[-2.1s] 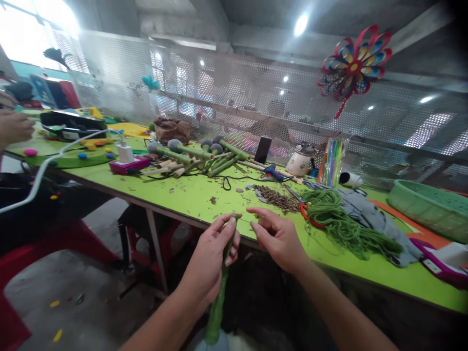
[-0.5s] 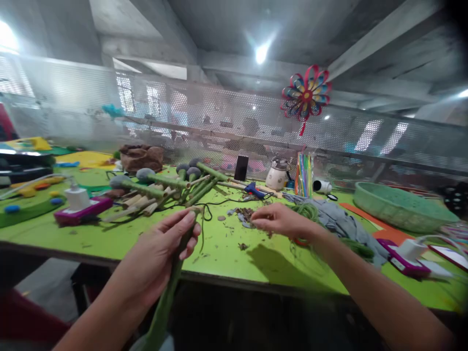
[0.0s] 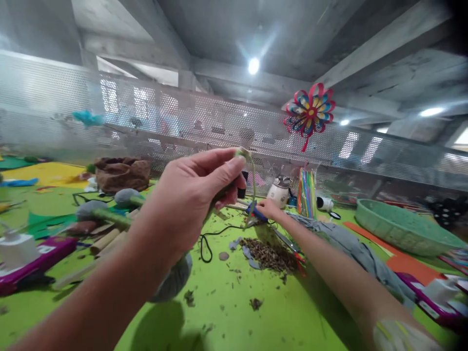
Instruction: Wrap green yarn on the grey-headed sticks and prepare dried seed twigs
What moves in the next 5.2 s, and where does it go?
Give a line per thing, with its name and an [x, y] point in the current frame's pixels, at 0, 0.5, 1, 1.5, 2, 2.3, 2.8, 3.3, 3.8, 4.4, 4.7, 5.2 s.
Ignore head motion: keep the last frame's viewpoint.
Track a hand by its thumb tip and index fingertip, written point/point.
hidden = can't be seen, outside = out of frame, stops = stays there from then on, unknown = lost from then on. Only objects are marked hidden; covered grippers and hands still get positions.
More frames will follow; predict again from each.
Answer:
green yarn-wrapped stick with grey head: [199, 219] [189, 235] [186, 238] [183, 246] [186, 251] [186, 251] [186, 253] [185, 254] [186, 252] stops
blue hot glue gun: [255, 211] [263, 203] [273, 193] [295, 239] [294, 252] [292, 251] [291, 250] [292, 251] [292, 251] [292, 253] stops
left hand: [251, 169]/[252, 164] [249, 217]/[254, 213] [241, 225]/[245, 223] [241, 234]/[241, 234] [243, 244]/[246, 243] [243, 244]/[246, 243] stops

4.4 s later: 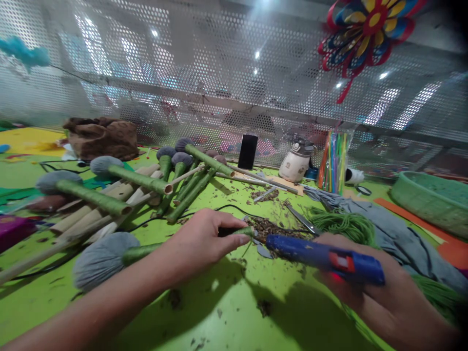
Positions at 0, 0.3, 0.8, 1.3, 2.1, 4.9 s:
blue hot glue gun: [328, 258] [336, 260] [333, 263] [331, 263] [335, 261] [341, 259]
left hand: [249, 238]/[253, 234] [249, 239]/[251, 236] [248, 240]/[251, 240] [249, 238]/[249, 241] [249, 238]/[246, 245] [251, 255]/[258, 252]
right hand: [322, 274]/[313, 269] [325, 274]/[312, 263] [322, 280]/[312, 263] [322, 277]/[310, 263] [325, 278]/[315, 264] [339, 278]/[326, 262]

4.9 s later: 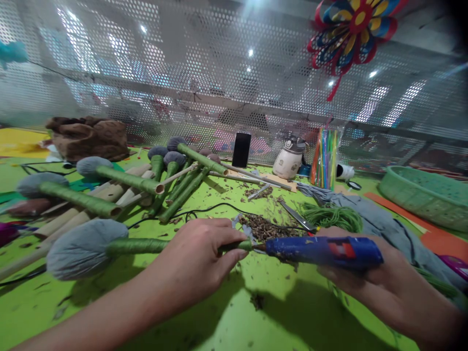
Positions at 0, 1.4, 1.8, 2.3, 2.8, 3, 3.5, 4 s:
green yarn-wrapped stick with grey head: [148, 246] [151, 234] [152, 233] [152, 231] [156, 231] [159, 233] [170, 240] [167, 247]
blue hot glue gun: [328, 251] [343, 243] [344, 240] [350, 242] stops
left hand: [242, 251]/[249, 247] [243, 256]/[257, 243] [240, 257]/[256, 243] [245, 257]/[258, 249] [243, 259]/[264, 247] [244, 261]/[264, 247] [250, 254]/[263, 240] [246, 250]/[258, 239]
right hand: [325, 269]/[314, 254] [334, 269]/[326, 243] [335, 267]/[326, 254] [339, 267]/[330, 252] [341, 264]/[336, 260] [341, 262]/[336, 262] [340, 265]/[337, 261] [338, 265]/[332, 249]

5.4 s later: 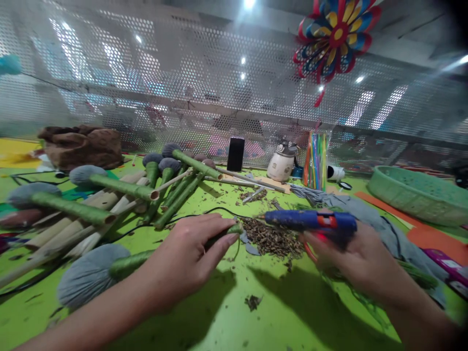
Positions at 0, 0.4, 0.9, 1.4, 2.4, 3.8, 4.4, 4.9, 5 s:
green yarn-wrapped stick with grey head: [145, 258] [122, 256] [101, 254] [103, 256] [139, 263] [144, 261] [145, 259] stops
blue hot glue gun: [316, 221] [267, 203] [239, 177] [236, 185] [240, 186] stops
left hand: [234, 238]/[239, 234] [218, 214]/[219, 206] [204, 204]/[210, 197] [207, 207]/[216, 199] [236, 235]/[240, 233] [245, 267]/[249, 263] [242, 266]/[248, 262] [241, 258]/[247, 250] [241, 258]/[246, 249]
right hand: [305, 239]/[308, 242] [266, 212]/[267, 210] [244, 179]/[245, 178] [241, 192]/[242, 187] [247, 258]/[240, 268] [253, 243]/[251, 250] stops

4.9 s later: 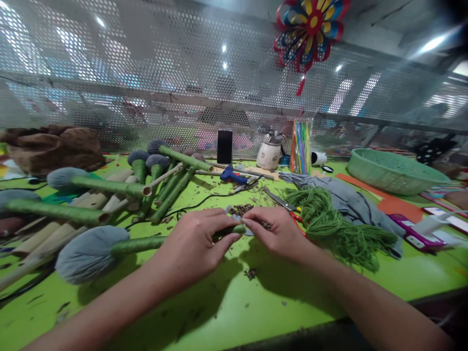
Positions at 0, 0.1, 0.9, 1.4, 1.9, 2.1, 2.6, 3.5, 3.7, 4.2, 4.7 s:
green yarn-wrapped stick with grey head: [148, 243] [148, 243] [146, 233] [150, 232] [167, 235] [167, 234] [165, 229] [140, 252] [139, 254] [152, 252] [152, 254]
left hand: [237, 235]/[242, 228] [237, 235]/[241, 228] [232, 230]/[236, 229] [232, 230]/[233, 233] [233, 229]/[237, 226] [233, 227]/[236, 222] [232, 221]/[236, 212] [233, 227]/[233, 227] [234, 232]/[234, 233] [240, 240]/[235, 246] [243, 242]/[237, 248]
right hand: [246, 223]/[244, 230] [246, 222]/[243, 229] [248, 222]/[243, 227] [247, 223]/[244, 229] [247, 221]/[245, 230] [247, 221]/[244, 230] [247, 230]/[241, 234] [246, 231]/[243, 240] [247, 230]/[243, 237] [249, 225]/[245, 232] [247, 228]/[245, 234]

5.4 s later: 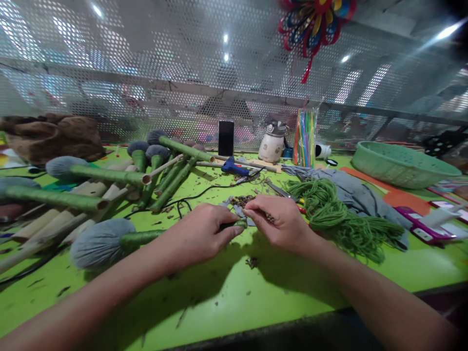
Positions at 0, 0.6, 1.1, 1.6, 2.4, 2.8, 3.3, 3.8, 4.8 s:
green yarn-wrapped stick with grey head: [154, 237] [152, 238] [157, 237] [158, 236] [159, 232] [160, 228] [158, 227] [163, 222] [161, 223]
left hand: [243, 229]/[240, 234] [240, 225]/[244, 224] [244, 236]/[230, 252] [244, 238]/[235, 245] [242, 239]/[244, 231] [241, 227]/[242, 222] [239, 221]/[237, 223] [232, 218]/[234, 212] [239, 219]/[234, 220]
right hand: [248, 215]/[246, 220] [249, 216]/[246, 221] [246, 218]/[245, 225] [244, 217]/[244, 224] [244, 215]/[243, 223] [247, 213]/[243, 221] [251, 201]/[243, 204] [256, 190]/[251, 193] [259, 164]/[259, 168]

